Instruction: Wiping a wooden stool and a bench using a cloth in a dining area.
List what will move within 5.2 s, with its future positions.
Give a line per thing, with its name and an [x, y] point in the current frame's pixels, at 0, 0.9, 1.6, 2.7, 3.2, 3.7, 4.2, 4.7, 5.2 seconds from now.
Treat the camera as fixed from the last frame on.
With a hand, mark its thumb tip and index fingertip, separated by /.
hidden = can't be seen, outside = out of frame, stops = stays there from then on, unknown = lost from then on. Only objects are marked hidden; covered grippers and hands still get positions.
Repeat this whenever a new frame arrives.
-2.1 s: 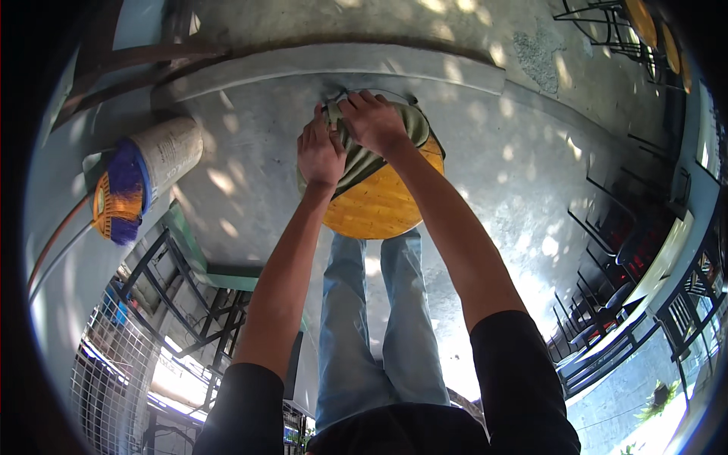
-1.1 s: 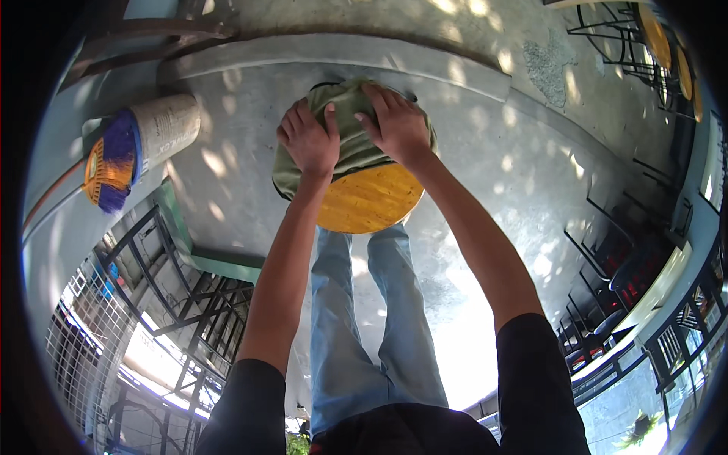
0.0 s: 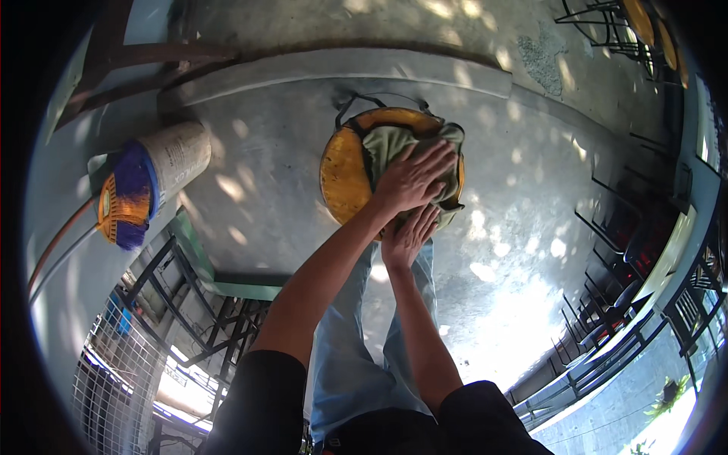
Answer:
olive green cloth: [412, 168] [354, 148] [401, 185] [347, 145] [390, 112] [391, 217] [384, 134] [332, 148] [412, 127]
left hand: [441, 183]/[449, 152] [345, 170]/[312, 171] [433, 208]/[446, 185] [360, 145]/[332, 107] [406, 114]/[400, 96] [405, 235]/[385, 209] [371, 129]/[348, 106] [322, 181]/[311, 173] [403, 115]/[403, 97]
right hand: [388, 212]/[425, 198] [348, 144]/[343, 107] [410, 223]/[442, 210] [371, 156]/[347, 147] [405, 114]/[425, 86] [419, 237]/[442, 209] [397, 129]/[413, 101] [305, 157]/[312, 151] [431, 129]/[436, 128]

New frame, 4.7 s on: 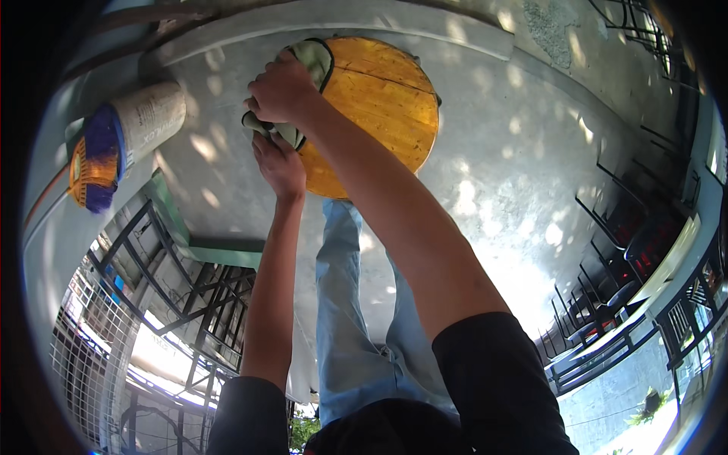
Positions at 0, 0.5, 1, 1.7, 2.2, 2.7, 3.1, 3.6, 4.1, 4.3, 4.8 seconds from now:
olive green cloth: [290, 93] [382, 69] [393, 149] [296, 123] [346, 61] [391, 125] [333, 98] [342, 73] [344, 174] [364, 184] [427, 183]
left hand: [276, 129]/[266, 122] [373, 55]/[373, 36] [383, 179]/[419, 164] [300, 130]/[280, 82] [389, 78]/[400, 37] [400, 146]/[394, 104] [327, 104]/[277, 80] [337, 98]/[319, 65] [357, 198]/[313, 177] [350, 216]/[336, 194] [292, 94]/[286, 96]
right hand: [259, 103]/[269, 97] [403, 70]/[411, 69] [356, 190]/[375, 183] [288, 148]/[278, 130] [344, 65]/[321, 51] [394, 172]/[397, 163] [345, 94]/[398, 79] [352, 77]/[381, 42] [380, 188]/[377, 182] [383, 186]/[378, 183] [435, 166]/[450, 156]

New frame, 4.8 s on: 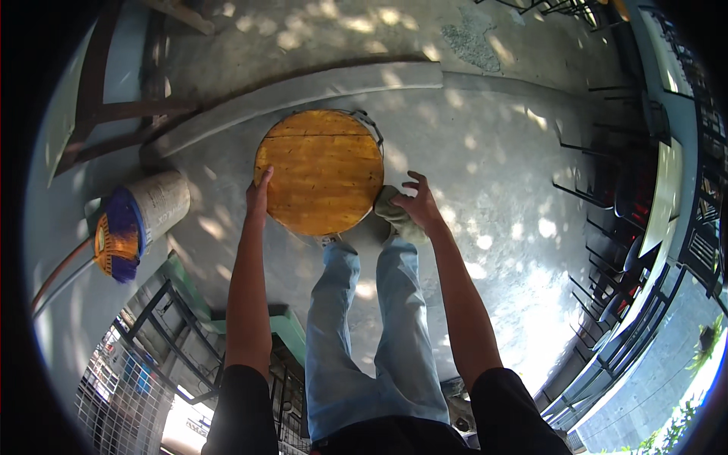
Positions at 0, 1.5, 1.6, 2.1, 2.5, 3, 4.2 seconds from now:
olive green cloth: [395, 208] outside outside outside outside [561, 3] hidden
round wooden stool with black metal legs: [318, 173] outside outside outside outside outside outside
left hand: [273, 164]/[269, 168] outside/[314, 2] outside outside/[312, 7] outside [424, 50]/[386, 39] unknown
right hand: [395, 192]/[408, 181] outside outside outside outside outside unknown

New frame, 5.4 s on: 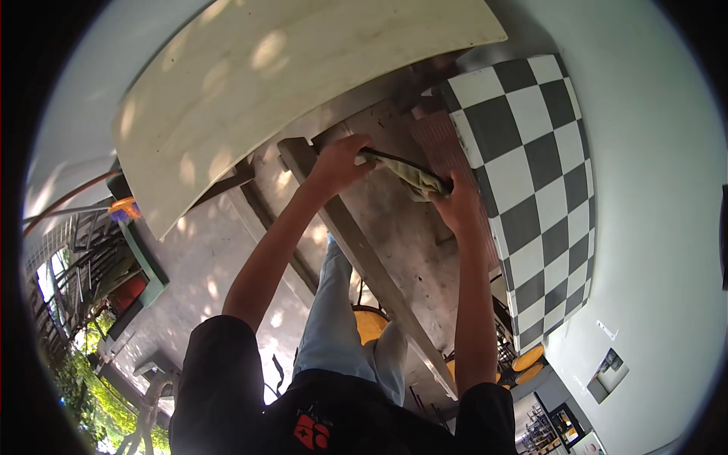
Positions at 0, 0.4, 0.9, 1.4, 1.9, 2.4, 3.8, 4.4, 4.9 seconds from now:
olive green cloth: [409, 176] [416, 197] [389, 177] [369, 139] [374, 132] [404, 182] [368, 145] [387, 199] [369, 133]
left hand: [378, 162]/[372, 147] [390, 174]/[381, 165] [355, 141]/[339, 133] [335, 112]/[326, 117] [342, 109]/[337, 116] [396, 156]/[372, 150] [314, 188]/[312, 180] stops
right hand: [430, 192]/[445, 179] [448, 208]/[454, 194] [380, 180]/[407, 168] [350, 116]/[361, 96] [357, 109]/[387, 91] [373, 178]/[395, 157] [336, 157]/[344, 130] [366, 204]/[383, 190] [353, 118]/[375, 103]

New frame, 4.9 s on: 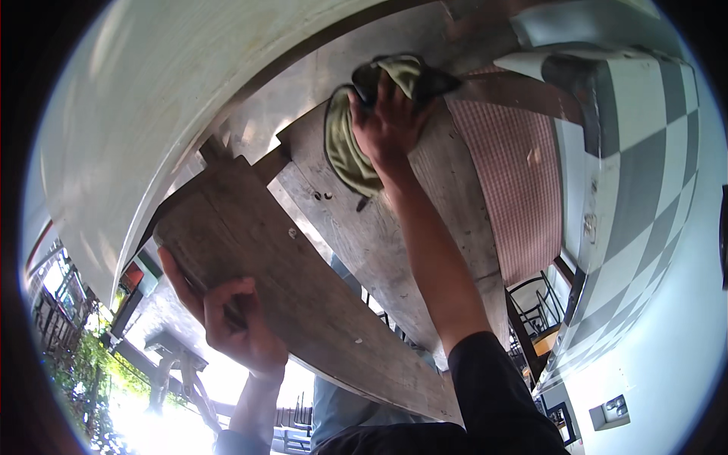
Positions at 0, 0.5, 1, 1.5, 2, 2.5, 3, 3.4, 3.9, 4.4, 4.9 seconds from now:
olive green cloth: [379, 119] [417, 231] [324, 140] [397, 235] [311, 113] [376, 246] [391, 122] [402, 165] [419, 206] [382, 113] [439, 234]
left hand: [251, 282]/[252, 275] [244, 281]/[249, 282] [242, 289]/[247, 291] [243, 284]/[243, 286] [242, 281]/[246, 291] [232, 290]/[241, 289] [233, 290]/[241, 290] [227, 280]/[231, 280] [225, 277]/[227, 279] [231, 279]/[228, 280] [216, 272]/[214, 267]
right hand: [350, 94]/[389, 66] [402, 227]/[426, 215] [293, 142]/[309, 115] [376, 249]/[386, 223] [282, 118]/[275, 96] [343, 266]/[360, 239] [372, 90]/[416, 76] [387, 152]/[435, 137] [398, 195]/[417, 174] [379, 76]/[407, 53] [453, 227]/[477, 215]

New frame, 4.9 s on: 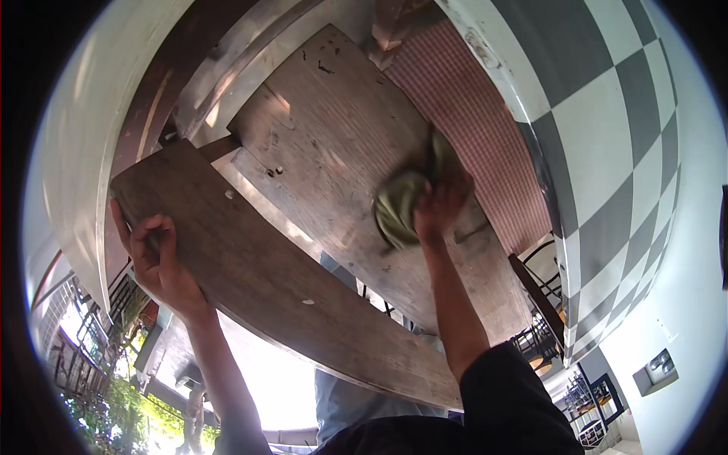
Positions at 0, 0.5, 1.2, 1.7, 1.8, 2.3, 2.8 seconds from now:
olive green cloth: [415, 193] [402, 160] [331, 198] [290, 163] [279, 148] [385, 259] [340, 128]
right hand: [427, 182]/[452, 165] [373, 168]/[405, 145] [310, 217]/[317, 188] [274, 195]/[275, 183] [264, 178]/[267, 162] [388, 291]/[382, 267] [312, 121]/[353, 91]

